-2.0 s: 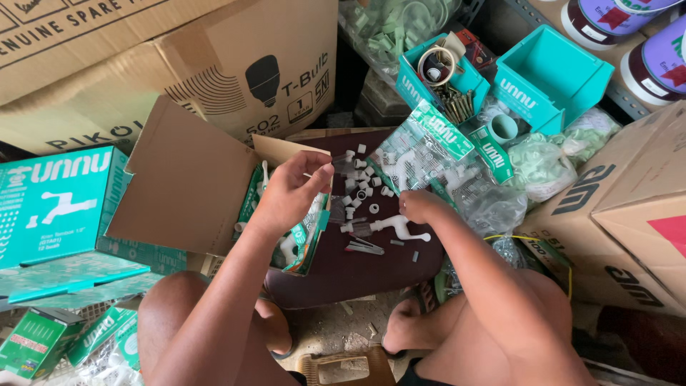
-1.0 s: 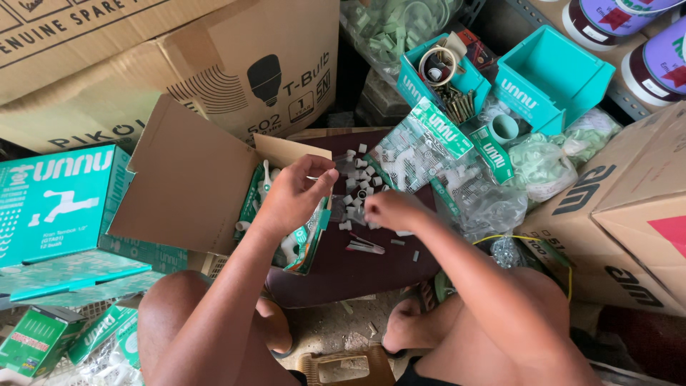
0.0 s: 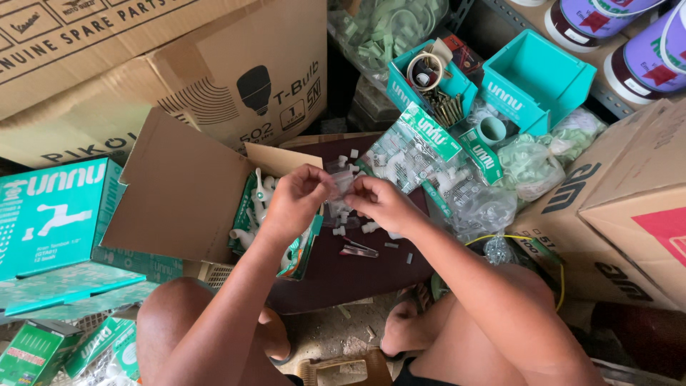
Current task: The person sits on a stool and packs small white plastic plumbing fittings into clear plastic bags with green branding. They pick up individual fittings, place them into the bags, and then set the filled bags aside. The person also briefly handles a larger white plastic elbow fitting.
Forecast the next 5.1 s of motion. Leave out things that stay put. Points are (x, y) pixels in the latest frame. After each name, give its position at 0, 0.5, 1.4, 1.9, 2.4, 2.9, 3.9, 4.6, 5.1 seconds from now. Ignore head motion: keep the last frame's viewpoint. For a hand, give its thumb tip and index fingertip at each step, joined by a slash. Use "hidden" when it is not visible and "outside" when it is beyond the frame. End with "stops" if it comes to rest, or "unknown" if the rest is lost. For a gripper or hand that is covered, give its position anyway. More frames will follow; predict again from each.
small clear plastic bag: (340, 184) (334, 178) (336, 195) (345, 195) (343, 189) (343, 194) (345, 206) (349, 199) (347, 195)
small white threaded fitting: hidden hidden (369, 172) (367, 175) (367, 169) (357, 177) (345, 191) (348, 208) (345, 207)
left hand: (330, 184)/(335, 181) (331, 167)/(335, 173) (334, 186)/(343, 183) (334, 185)/(345, 187) (354, 201)/(343, 192) (342, 190)/(341, 208) (361, 192)/(364, 191) (351, 195)/(352, 182) (345, 185)/(345, 182)
right hand: (346, 201)/(348, 198) (356, 176)/(349, 183) (369, 182)/(365, 168) (369, 181)/(361, 165) (373, 172)/(360, 158) (364, 184)/(358, 161) (357, 203)/(354, 194) (365, 185)/(362, 190) (364, 186)/(361, 175)

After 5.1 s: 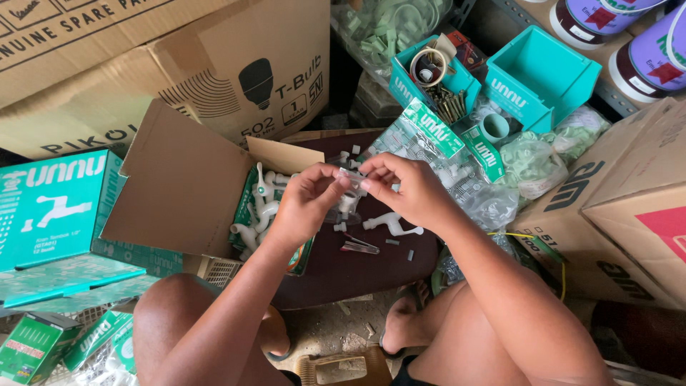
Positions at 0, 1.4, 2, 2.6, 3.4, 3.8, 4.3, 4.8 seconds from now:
small clear plastic bag: (349, 191) (362, 194) (367, 200) (364, 193) (366, 201) (348, 188) (349, 188) (365, 197)
small white threaded fitting: (347, 203) (366, 204) (371, 209) (365, 194) (370, 208) (348, 195) (348, 193) (366, 206)
left hand: (347, 181)/(348, 177) (351, 184)/(352, 187) (358, 185)/(361, 186) (357, 191)/(352, 189) (354, 190)/(359, 192) (344, 176)/(347, 179) (344, 183)/(346, 183) (353, 189)/(354, 189)
right hand: (367, 182)/(363, 170) (373, 178)/(371, 182) (372, 182)/(370, 186) (372, 179)/(369, 181) (366, 181)/(365, 186) stops

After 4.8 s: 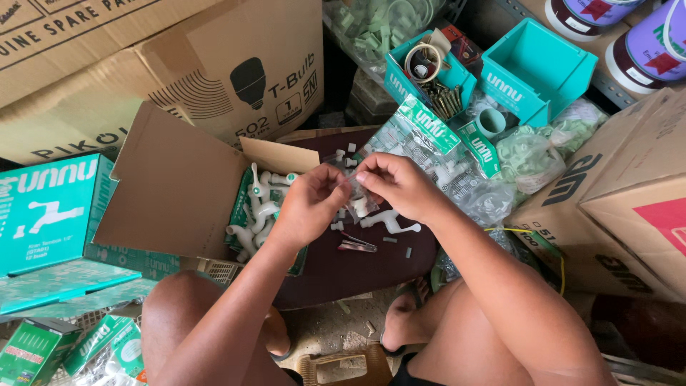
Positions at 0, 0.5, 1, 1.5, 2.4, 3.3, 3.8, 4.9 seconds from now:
small clear plastic bag: (359, 195) (360, 198) (362, 193) (360, 192) (359, 197) (357, 197) (339, 182) (398, 175)
small white threaded fitting: (360, 205) (363, 207) (366, 199) (363, 199) (361, 203) (358, 204) (339, 191) (398, 173)
clear bag with green Unnu branding: hidden hidden hidden hidden hidden hidden (299, 236) (292, 222)
left hand: (347, 187)/(348, 188) (351, 188)/(350, 191) (345, 186)/(345, 187) (343, 185)/(343, 187) (347, 190)/(347, 190) (346, 188)/(347, 190) (327, 176)/(330, 178) (309, 224)/(267, 248)
right hand: (360, 177)/(357, 179) (362, 182)/(360, 185) (365, 181)/(363, 182) (370, 175)/(368, 177) (361, 185)/(360, 184) (362, 184)/(360, 187) (384, 169)/(380, 170) (390, 157)/(385, 155)

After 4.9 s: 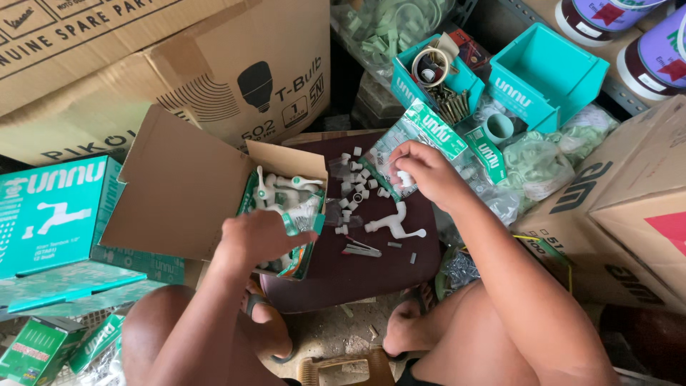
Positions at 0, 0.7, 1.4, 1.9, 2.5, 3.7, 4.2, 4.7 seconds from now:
small clear plastic bag: (404, 180) (398, 193) hidden hidden hidden hidden hidden hidden
small white threaded fitting: (404, 178) (399, 193) hidden hidden hidden hidden hidden hidden
clear bag with green Unnu branding: (297, 226) (295, 166) (329, 161) (340, 172) (361, 226) (363, 248) (351, 221) (350, 216)
left hand: (314, 228)/(271, 251) (247, 170)/(247, 156) (276, 160)/(254, 129) (371, 243)/(350, 170) (333, 191)/(326, 230) (347, 249)/(326, 250) (337, 224)/(342, 197) (339, 208)/(326, 193)
right hand: (397, 162)/(391, 160) (391, 179)/(376, 175) (380, 166)/(384, 171) (396, 160)/(398, 164) (352, 219)/(357, 192) (346, 227)/(348, 217) (338, 237)/(342, 184) (370, 193)/(357, 190)

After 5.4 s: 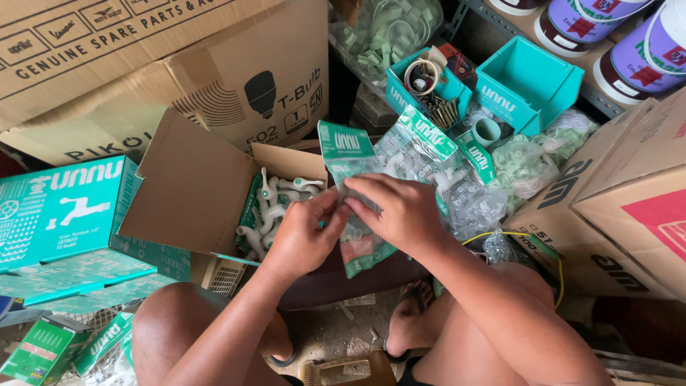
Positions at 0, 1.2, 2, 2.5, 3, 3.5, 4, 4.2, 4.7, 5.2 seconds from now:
clear bag with green Unnu branding: (355, 200) (343, 227) (331, 222) (322, 209) (319, 200) (318, 211) (343, 214) (344, 214) (319, 191) (321, 188)
left hand: (346, 209)/(345, 217) (347, 204)/(314, 194) (328, 234)/(308, 196) (324, 212)/(310, 188) (314, 201)/(309, 196) (308, 223)/(291, 199) (331, 191)/(326, 169) (343, 214)/(334, 168) (298, 162)/(296, 158) (296, 163)/(293, 164)
right hand: (349, 199)/(346, 181) (348, 209)/(360, 188) (378, 187)/(385, 185) (346, 216)/(361, 193) (350, 197)/(354, 193) (373, 191)/(373, 186) (379, 172)/(374, 169) (380, 172)/(374, 170) (378, 169)/(380, 159) (386, 227)/(402, 209)

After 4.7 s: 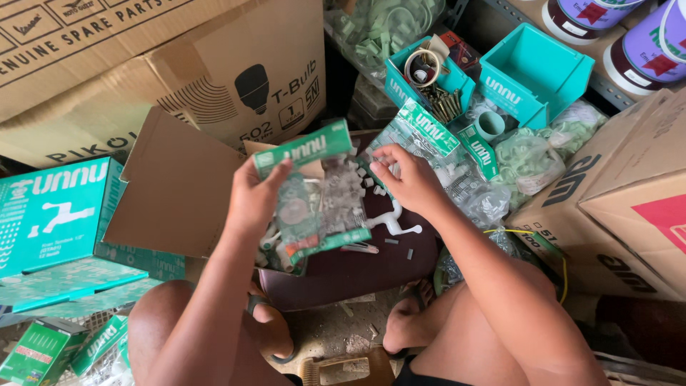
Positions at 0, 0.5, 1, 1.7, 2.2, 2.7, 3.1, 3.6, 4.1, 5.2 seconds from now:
clear bag with green Unnu branding: (314, 193) (315, 189) (312, 190) (333, 196) (344, 212) (335, 207) (331, 199) (332, 198) (332, 191) (345, 167)
white plastic faucet: (390, 220) (386, 218) (392, 195) (344, 184) (333, 187) (338, 195) (328, 217) (329, 221) (326, 216) (346, 212)
left hand: (292, 162)/(289, 158) (289, 163)/(286, 165) (286, 161)/(285, 164) (310, 168)/(317, 173) (327, 178)/(333, 182) (323, 170)/(327, 174) (318, 164)/(326, 175) (322, 166)/(328, 176) (316, 159)/(324, 168) (312, 176)/(316, 178)
right hand: (376, 168)/(378, 157) (386, 224)/(402, 205) (390, 209)/(407, 184) (361, 180)/(349, 154) (355, 184)/(336, 167) (350, 204)/(328, 201) (348, 203)/(341, 194) (359, 203)/(349, 184) (361, 193)/(348, 186) (376, 164)/(377, 178)

